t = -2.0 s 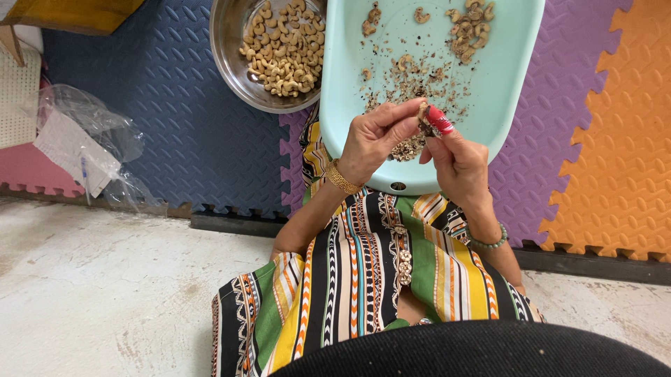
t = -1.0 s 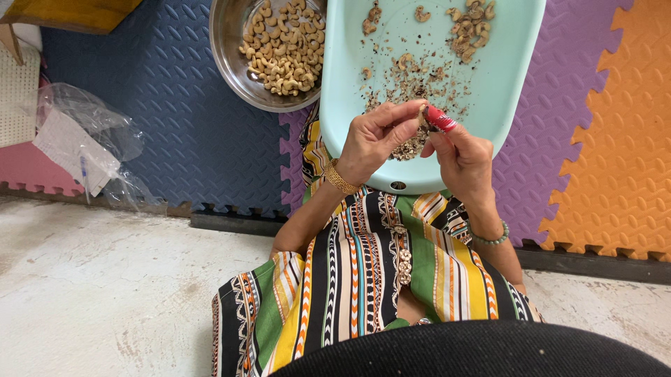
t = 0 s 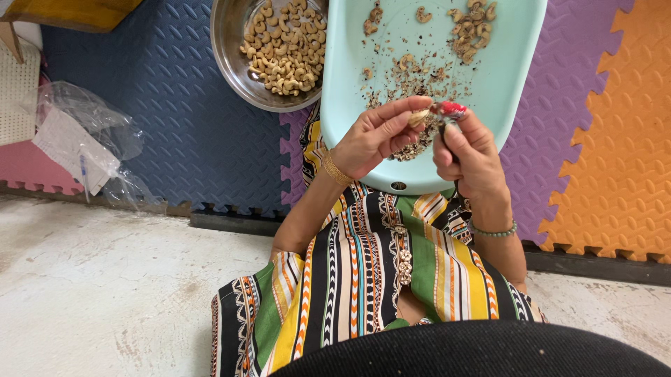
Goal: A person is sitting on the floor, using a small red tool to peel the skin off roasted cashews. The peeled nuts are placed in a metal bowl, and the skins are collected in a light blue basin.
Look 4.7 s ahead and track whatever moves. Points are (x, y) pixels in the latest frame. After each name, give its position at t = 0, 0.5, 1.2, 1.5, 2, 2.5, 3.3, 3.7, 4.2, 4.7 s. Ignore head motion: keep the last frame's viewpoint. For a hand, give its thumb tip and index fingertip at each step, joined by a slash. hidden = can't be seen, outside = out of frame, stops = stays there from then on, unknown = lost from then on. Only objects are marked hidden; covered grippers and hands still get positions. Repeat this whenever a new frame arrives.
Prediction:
cashew nut: (418, 117) (418, 112) (424, 115) (424, 117) (423, 116) (422, 114) (421, 112) (421, 108) (340, 95) hidden
left hand: (406, 114)/(425, 97) (407, 112)/(422, 99) (416, 118)/(424, 101) (416, 121)/(423, 101) (414, 120)/(420, 100) (413, 117)/(418, 99) (411, 116)/(425, 96) (412, 112)/(428, 91) (326, 94)/(341, 84) (396, 41)/(400, 26)
right hand: (449, 127)/(442, 100) (447, 130)/(449, 106) (433, 137)/(436, 106) (436, 134)/(439, 102) (432, 135)/(433, 106) (433, 130)/(431, 105) (450, 127)/(444, 99) (448, 135)/(443, 114) (445, 131)/(435, 116) (456, 127)/(446, 126)

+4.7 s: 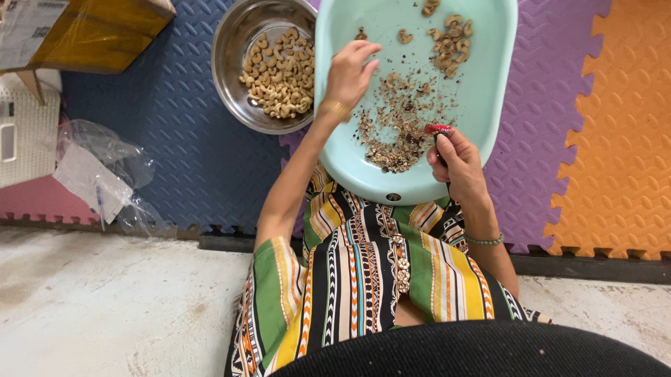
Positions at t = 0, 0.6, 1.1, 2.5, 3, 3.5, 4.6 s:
small peeling knife: (437, 138) (442, 127) (427, 135) (425, 152) stops
cashew nut: (392, 81) (411, 100) (417, 123) (417, 136) stops
left hand: (378, 62)/(380, 48) (412, 106)/(417, 91) (414, 123)/(422, 104) (403, 137)/(415, 119) (404, 143)/(410, 119) (402, 141)/(407, 119) (403, 151)/(411, 129)
right hand: (440, 136)/(431, 136) (441, 137)/(440, 110) (429, 145)/(423, 121) (434, 165)/(430, 139) (432, 165)/(427, 141) (433, 167)/(432, 133) (430, 165)/(429, 134)

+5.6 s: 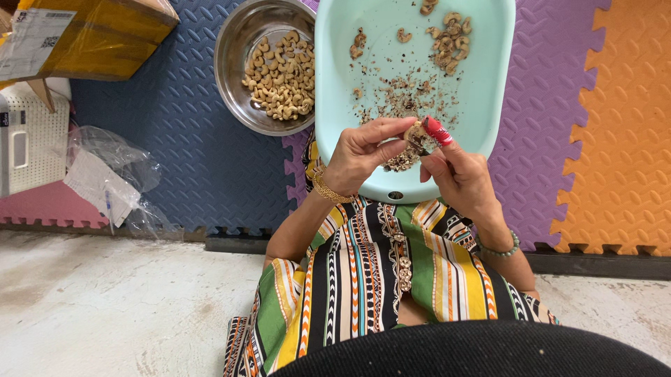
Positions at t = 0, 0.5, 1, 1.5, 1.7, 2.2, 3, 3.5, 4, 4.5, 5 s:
right hand: (427, 157)/(428, 120) (424, 154)/(424, 122) (424, 156)/(424, 118) (423, 152)/(423, 125) (425, 153)/(423, 124) (424, 157)/(417, 140) (421, 160)/(417, 121) (423, 163)/(418, 129) (424, 151)/(422, 121) stops

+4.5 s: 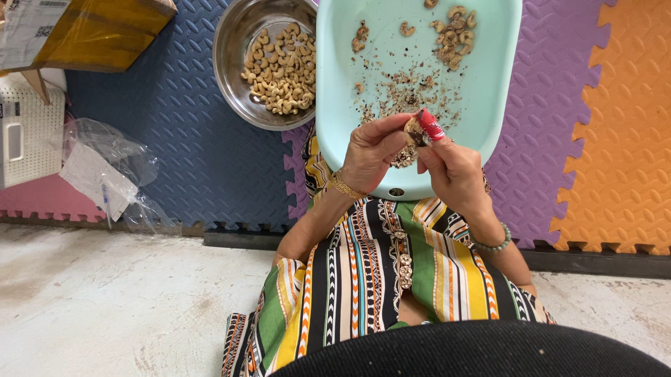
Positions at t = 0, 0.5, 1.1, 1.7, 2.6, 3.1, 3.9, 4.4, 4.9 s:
small peeling knife: (424, 137) (425, 138) (416, 127) (438, 126) (414, 133) (414, 136) (413, 136) (416, 135) (422, 135)
cashew nut: (413, 129) (413, 129) (408, 121) (404, 117) (401, 126) (401, 121) (402, 128) stops
left hand: (403, 138)/(405, 116) (404, 138)/(404, 117) (405, 132)/(400, 109) (397, 130)/(397, 108) (398, 126)/(396, 104) (399, 129)/(399, 110) (398, 129)/(403, 112) (398, 128)/(402, 111) (396, 123)/(400, 109)
right hand: (428, 150)/(426, 121) (427, 149)/(425, 117) (421, 139)/(415, 122) (446, 128)/(429, 120) (421, 145)/(412, 123) (423, 149)/(416, 127) (419, 145)/(413, 122) stops

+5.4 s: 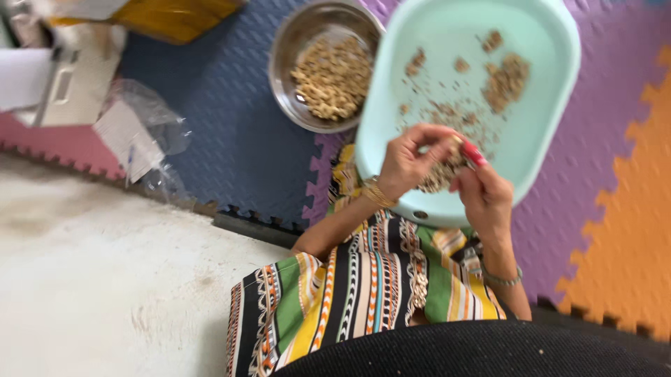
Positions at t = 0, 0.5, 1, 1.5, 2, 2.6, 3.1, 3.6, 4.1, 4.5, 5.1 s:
small peeling knife: (465, 160) (467, 153) (411, 169) (410, 167) (464, 151) (456, 151) (455, 152) (446, 155) (458, 147) (476, 150) (459, 149)
cashew nut: (454, 145) (452, 140) (401, 155) (398, 159) (436, 127) (444, 139) (442, 140) (439, 137) (450, 139) (444, 139) (444, 139)
left hand: (451, 143)/(452, 130) (448, 137)/(452, 122) (395, 154)/(400, 142) (396, 162)/(402, 151) (431, 131)/(436, 114) (434, 139)/(441, 123) (431, 141)/(441, 126) (430, 139)/(437, 125) (443, 140)/(448, 120) (436, 140)/(443, 120) (434, 138)/(447, 125)
right hand: (463, 167)/(451, 173) (469, 159)/(466, 135) (415, 181)/(406, 183) (414, 177)/(403, 171) (465, 163)/(460, 135) (455, 164)/(454, 136) (455, 166)/(452, 142) (454, 165)/(449, 150) (459, 159)/(452, 140) (473, 159)/(473, 128) (462, 163)/(454, 137)

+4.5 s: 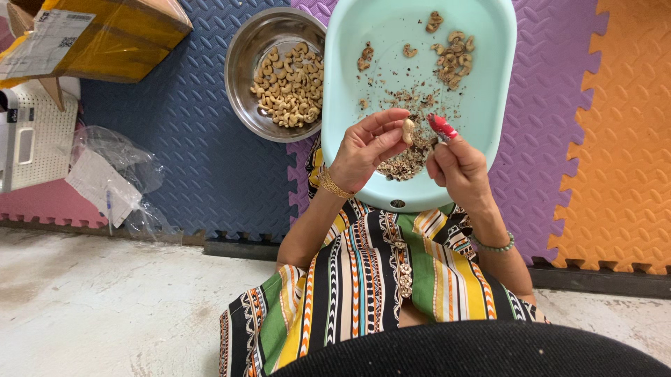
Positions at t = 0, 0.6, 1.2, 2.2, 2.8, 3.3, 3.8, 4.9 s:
small peeling knife: (439, 137) (424, 139) (418, 143) stops
left hand: (399, 132)/(405, 112) (398, 130)/(409, 116) (394, 121)/(405, 119) (402, 144)/(408, 120) (403, 146)/(407, 122) stops
right hand: (439, 147)/(434, 116) (429, 152)/(418, 127) (421, 153)/(411, 134) (420, 155)/(420, 131) (422, 155)/(421, 128) (422, 160)/(420, 132) (420, 156)/(415, 137) (423, 155)/(420, 126)

